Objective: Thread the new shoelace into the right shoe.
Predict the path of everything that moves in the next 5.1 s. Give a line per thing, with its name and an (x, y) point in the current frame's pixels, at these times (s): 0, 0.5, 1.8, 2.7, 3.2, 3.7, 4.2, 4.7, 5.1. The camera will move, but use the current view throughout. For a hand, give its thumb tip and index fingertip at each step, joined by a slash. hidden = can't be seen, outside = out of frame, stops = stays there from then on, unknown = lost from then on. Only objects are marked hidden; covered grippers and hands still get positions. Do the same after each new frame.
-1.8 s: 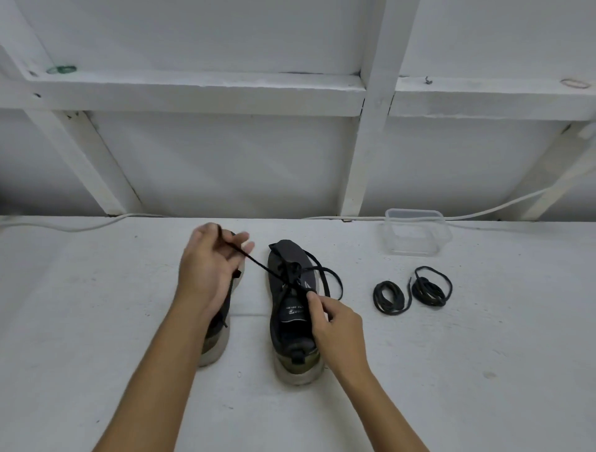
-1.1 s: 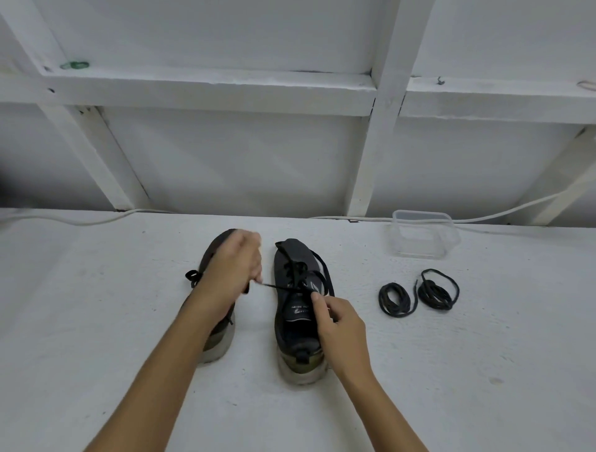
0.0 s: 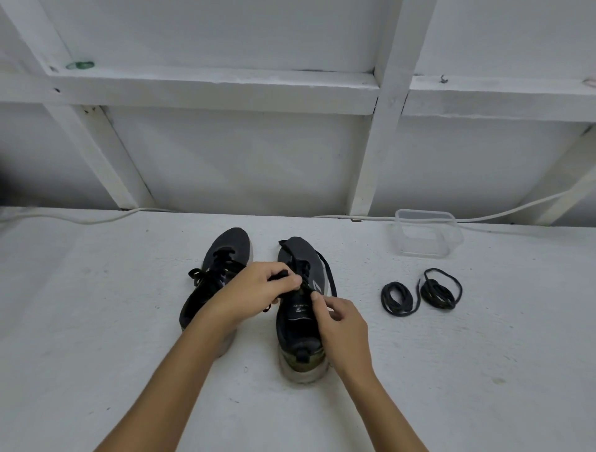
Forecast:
black flat shoelace: (298, 272) (301, 274) (325, 283) (315, 270) (282, 256) (290, 259) (307, 249) (304, 249) (301, 256)
left hand: (301, 277)/(299, 289) (277, 237)/(278, 240) (302, 268)/(297, 270) (289, 262)/(275, 278) (263, 230)/(257, 247) (277, 236)/(271, 256) (263, 244)/(264, 263) (262, 262)/(271, 273) (260, 267)/(264, 274)
right hand: (315, 292)/(310, 297) (323, 257)/(313, 264) (355, 263)/(345, 260) (337, 254)/(327, 263) (333, 291)/(310, 270) (312, 281)/(310, 256) (339, 251)/(335, 248) (345, 236)/(338, 240) (327, 250)/(331, 235)

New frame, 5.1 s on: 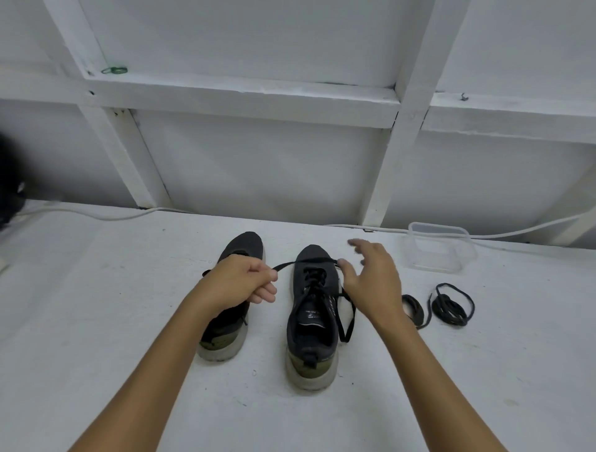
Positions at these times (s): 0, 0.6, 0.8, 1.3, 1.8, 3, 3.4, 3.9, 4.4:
black flat shoelace: (315, 264) (314, 276) (314, 277) (315, 277) (317, 276) (320, 282) (318, 279) (319, 284) (326, 296)
left hand: (274, 272)/(278, 279) (296, 289)/(298, 282) (298, 293)/(300, 287) (301, 295)/(301, 291) (302, 297)/(302, 293) (300, 307)/(305, 294) (297, 305)/(303, 292) (296, 304)/(300, 284) (295, 304)/(300, 287)
right hand: (341, 259)/(345, 244) (310, 307)/(310, 299) (309, 306)/(310, 299) (308, 304)/(308, 297) (307, 308)/(311, 302) (341, 288)/(334, 290) (315, 300)/(314, 306) (309, 313)/(309, 304) (345, 276)/(345, 286)

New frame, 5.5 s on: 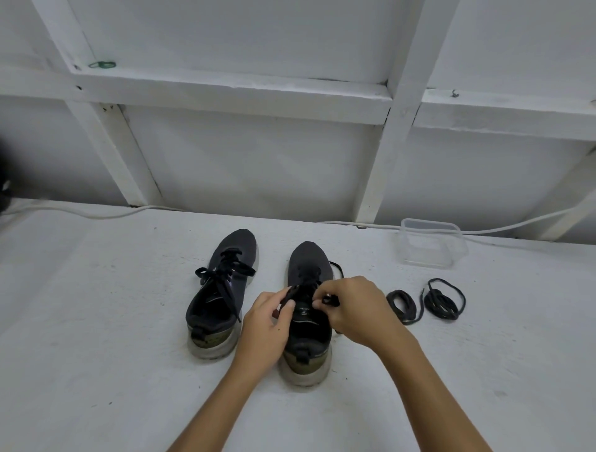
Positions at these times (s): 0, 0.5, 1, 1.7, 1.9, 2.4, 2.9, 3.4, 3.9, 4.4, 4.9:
black flat shoelace: (315, 283) (313, 282) (318, 276) (328, 260) (333, 268) (313, 255) (309, 263) (322, 263) (311, 273) stops
left hand: (290, 300)/(294, 285) (289, 309)/(308, 292) (303, 297)/(286, 280) (293, 272)/(298, 252) (332, 271)/(337, 252) (253, 236)/(255, 240) (234, 237)/(233, 231) (321, 289)/(311, 297) (316, 294)/(317, 294) (315, 294)/(316, 291) (316, 301)/(316, 293)
right hand: (316, 299)/(310, 298) (313, 265)/(307, 263) (325, 291)/(326, 298) (361, 264)/(353, 270) (342, 263)/(337, 273) (362, 268)/(356, 277) (366, 284)/(369, 299) (339, 281)/(334, 285) (324, 291)/(323, 289) (326, 293)/(323, 290) (323, 295)/(316, 291)

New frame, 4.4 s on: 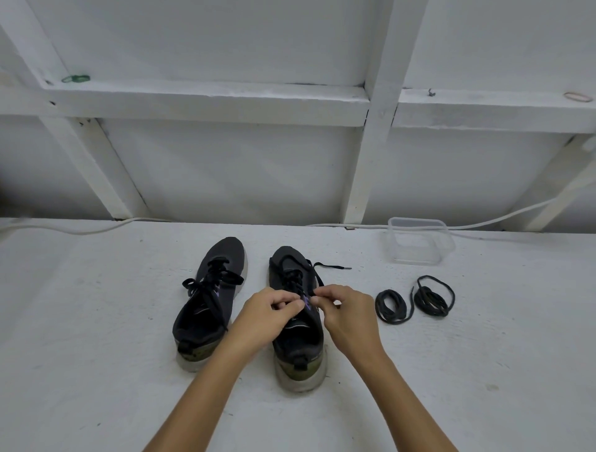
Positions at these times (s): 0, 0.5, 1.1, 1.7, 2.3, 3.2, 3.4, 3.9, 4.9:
black flat shoelace: (299, 278) (299, 279) (307, 273) (298, 269) (309, 288) (287, 289) (303, 280) (280, 277) (297, 282)
left hand: (303, 299)/(304, 297) (305, 306)/(304, 299) (303, 309)/(302, 310) (306, 310)/(304, 308) (300, 306)/(304, 304) (238, 259)/(243, 267) (299, 292)/(294, 298) (235, 237)/(239, 245) (284, 258)/(286, 264)
right hand: (315, 298)/(311, 295) (311, 300)/(304, 297) (325, 257)/(315, 259) (306, 241)/(299, 242) (335, 282)/(334, 295) (311, 313)/(308, 309) (308, 307)/(305, 310) (314, 306)/(307, 311) (294, 302)/(289, 298)

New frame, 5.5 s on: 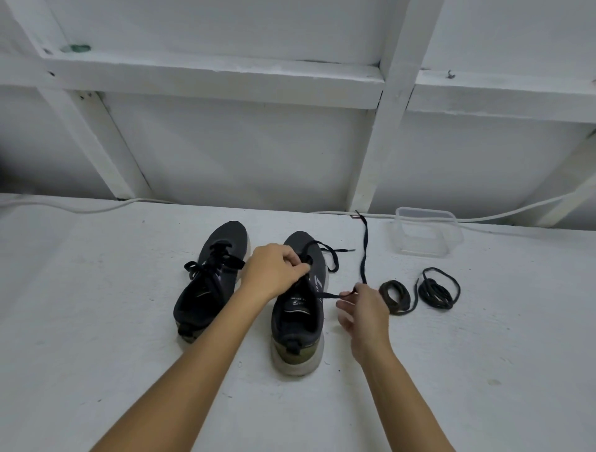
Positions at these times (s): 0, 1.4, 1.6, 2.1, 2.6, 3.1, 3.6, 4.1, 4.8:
black flat shoelace: (329, 295) (296, 264) (292, 265) (303, 268) (302, 270) (301, 272) (299, 270) (299, 275) (301, 279)
left hand: (308, 264)/(300, 268) (269, 196)/(271, 201) (230, 203)/(231, 201) (299, 253)/(304, 254) (291, 260)/(292, 263) (297, 265)/(297, 262) (286, 264)/(286, 271) (290, 270)/(291, 276) (297, 269)/(297, 275)
right hand: (355, 289)/(349, 291) (323, 274)/(325, 272) (325, 276)/(325, 273) (309, 263)/(306, 260) (312, 260)/(311, 264) (305, 271)/(302, 271) (313, 270)/(312, 273) (304, 273)/(305, 278) (303, 273)/(304, 279)

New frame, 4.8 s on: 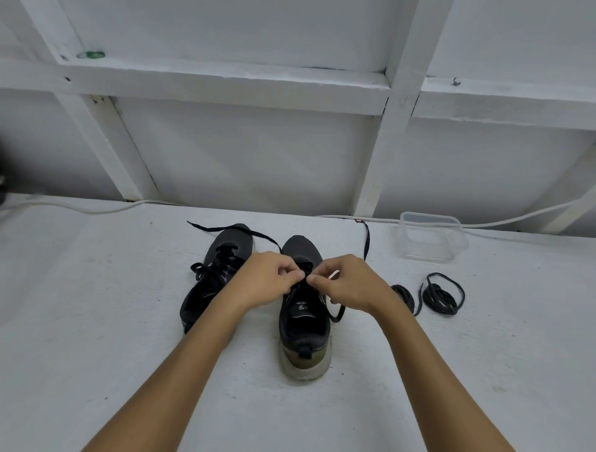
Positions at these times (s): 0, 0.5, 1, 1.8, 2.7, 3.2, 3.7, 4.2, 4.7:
black flat shoelace: (305, 281) (305, 282) (303, 281) (306, 286) (313, 288) (308, 282) (318, 283) (299, 262) (321, 260)
left hand: (302, 272)/(302, 278) (302, 284)/(299, 285) (284, 277)/(286, 288) (295, 296)/(300, 307) (277, 287)/(265, 261) (296, 287)/(297, 286) (299, 270)/(303, 276) (302, 222)/(317, 223) (309, 277)/(310, 276)
right hand: (308, 276)/(308, 282) (311, 278)/(312, 285) (325, 282)/(325, 290) (322, 298)/(321, 306) (339, 290)/(337, 294) (343, 273)/(338, 262) (344, 262)/(334, 258) (305, 262)/(293, 257) (327, 244)/(318, 244)

